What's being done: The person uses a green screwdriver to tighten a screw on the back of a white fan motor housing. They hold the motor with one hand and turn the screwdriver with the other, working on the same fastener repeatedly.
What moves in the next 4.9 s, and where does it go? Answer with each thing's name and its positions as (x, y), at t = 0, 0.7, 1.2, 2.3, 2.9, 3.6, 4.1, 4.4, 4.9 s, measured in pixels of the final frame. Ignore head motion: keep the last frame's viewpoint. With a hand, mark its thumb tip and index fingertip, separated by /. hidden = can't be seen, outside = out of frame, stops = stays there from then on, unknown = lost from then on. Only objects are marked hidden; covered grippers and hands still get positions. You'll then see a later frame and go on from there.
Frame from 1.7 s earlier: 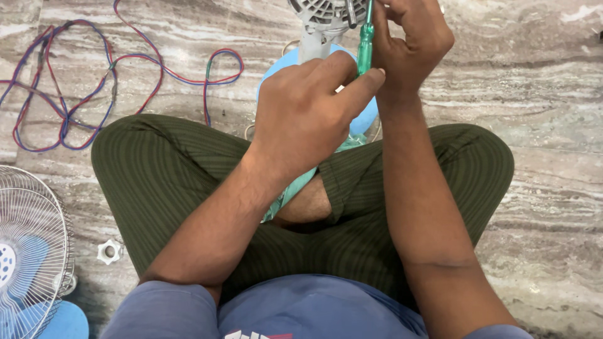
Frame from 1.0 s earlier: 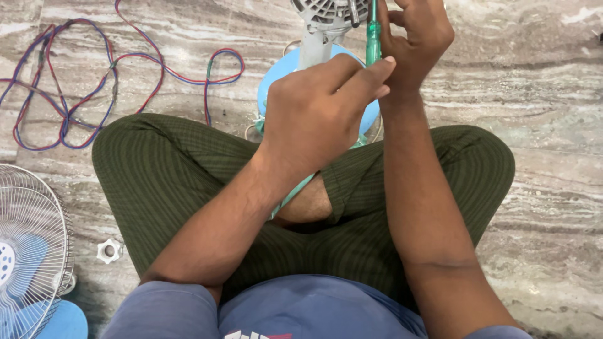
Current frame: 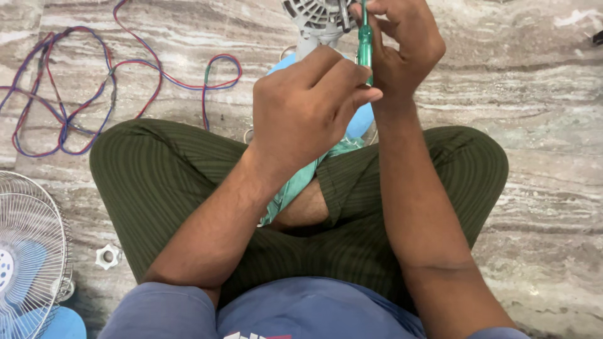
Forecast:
left hand: (383, 89)/(366, 72) (380, 88)/(360, 67) (362, 86)/(381, 72) (380, 93)/(359, 82) (362, 87)/(369, 79) (376, 89)/(384, 70) (390, 84)/(374, 65) (377, 80)/(374, 71) (390, 92)/(369, 81)
right hand: (365, 3)/(373, 2) (367, 5)/outside (359, 20)/(365, 4) (356, 8)/(369, 3) (357, 13)/(369, 5) (363, 9)/(374, 11) (360, 0)/outside (366, 8)/(370, 3) (354, 9)/(374, 6)

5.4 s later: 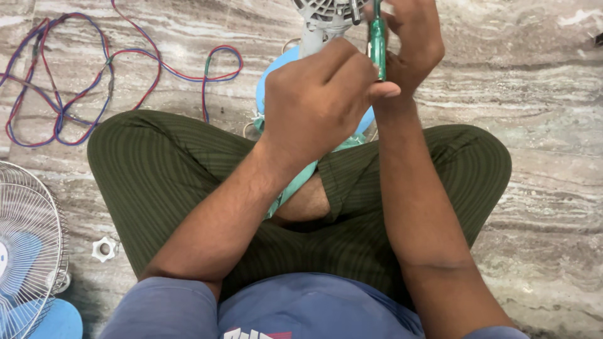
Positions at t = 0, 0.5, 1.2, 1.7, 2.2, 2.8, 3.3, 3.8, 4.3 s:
left hand: (397, 84)/(369, 76) (386, 78)/(393, 67) (379, 91)/(399, 77) (382, 91)/(400, 79) (377, 89)/(400, 75) (395, 94)/(398, 67) (408, 94)/(392, 74) (399, 76)/(377, 75) (391, 74)/(385, 68)
right hand: (366, 18)/outside (369, 13)/outside (365, 7)/(381, 10) (367, 7)/(380, 10) (364, 5)/(381, 7) (372, 12)/outside (363, 13)/(386, 9) (365, 14)/(394, 1) (372, 16)/(380, 7)

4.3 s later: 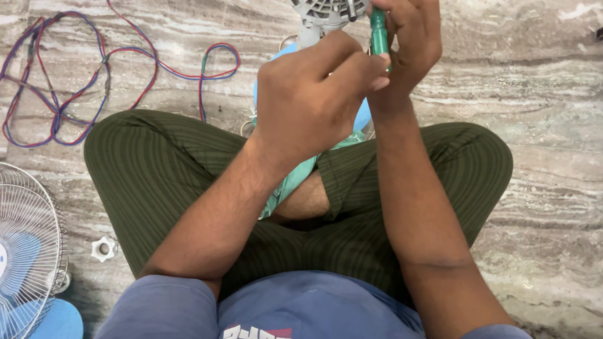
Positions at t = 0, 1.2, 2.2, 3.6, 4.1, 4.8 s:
green screwdriver: (378, 24) (373, 32) (377, 18) (373, 14) (363, 12) (349, 8)
left hand: (388, 71)/(382, 65) (400, 90)/(373, 75) (366, 73)/(376, 60) (378, 58)/(399, 29) (404, 58)/(397, 52) (342, 40)/(352, 27)
right hand: (370, 13)/(378, 4) (361, 12)/outside (375, 6)/outside outside/(378, 26) outside/(373, 14) outside

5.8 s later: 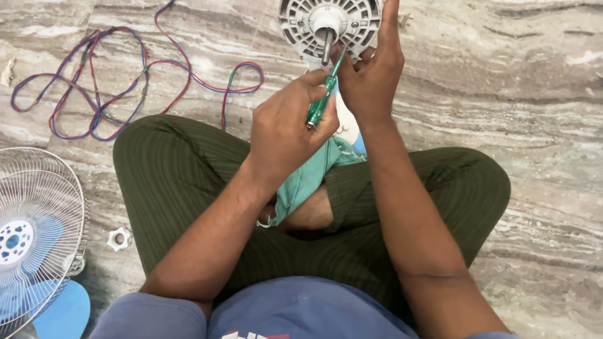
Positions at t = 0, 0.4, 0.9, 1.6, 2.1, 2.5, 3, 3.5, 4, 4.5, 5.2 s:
green screwdriver: (328, 87) (333, 74) (348, 75) (348, 71) (354, 70) stops
left hand: (331, 98)/(318, 91) (336, 83)/(324, 80) (352, 97)/(350, 86) (353, 90)/(347, 86) (358, 83)/(349, 80) (365, 78)/(349, 81) (361, 112)/(363, 86) (344, 108)/(366, 85) (347, 112)/(369, 89) (350, 111)/(369, 91) (350, 114)/(365, 96)
right hand: (333, 41)/outside (349, 42)/outside (343, 44)/(395, 2) (344, 39)/outside (346, 44)/(398, 9) (342, 44)/(376, 45) (354, 40)/(358, 50) (353, 40)/(365, 51) (350, 43)/(364, 54) (349, 43)/(365, 54) (346, 44)/(367, 61)

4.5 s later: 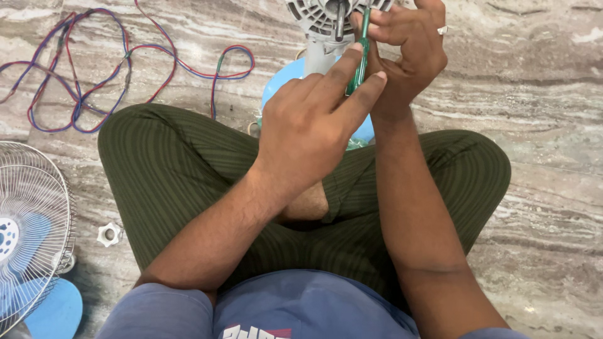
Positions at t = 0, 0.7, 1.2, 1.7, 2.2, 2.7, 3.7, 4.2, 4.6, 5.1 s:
left hand: (354, 96)/(375, 73) (354, 98)/(371, 78) (361, 90)/(367, 63) (345, 101)/(365, 78) (345, 97)/(362, 77) (348, 102)/(363, 76) (351, 105)/(364, 83) (353, 108)/(366, 84) (350, 107)/(366, 82) (386, 106)/(357, 70)
right hand: (352, 18)/(370, 31) (349, 19)/(372, 39) (356, 13)/(371, 23) (355, 13)/(374, 30) (348, 15)/(366, 30) (346, 16)/(368, 29) (343, 16)/(365, 26) (347, 19)/(368, 27) (345, 16)/(368, 24) (347, 13)/(366, 15)

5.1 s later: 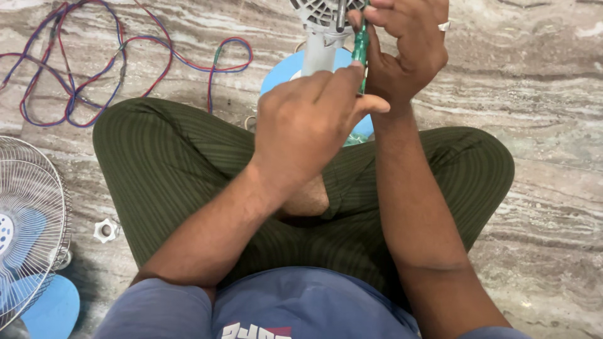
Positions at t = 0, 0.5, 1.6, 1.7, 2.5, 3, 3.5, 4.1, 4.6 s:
left hand: (388, 105)/(359, 68) (349, 102)/(376, 80) (375, 103)/(378, 74) (371, 102)/(369, 79) (372, 93)/(345, 90) (368, 94)/(352, 81) (379, 105)/(365, 80) (379, 109)/(369, 81) (378, 109)/(364, 80)
right hand: (349, 11)/(369, 13) (355, 21)/(364, 7) (354, 20)/(376, 25) (357, 19)/(375, 22) (352, 22)/(376, 16) (371, 21)/(368, 22) (361, 26)/(364, 25) (363, 29)/(364, 27) (352, 23)/(369, 23)

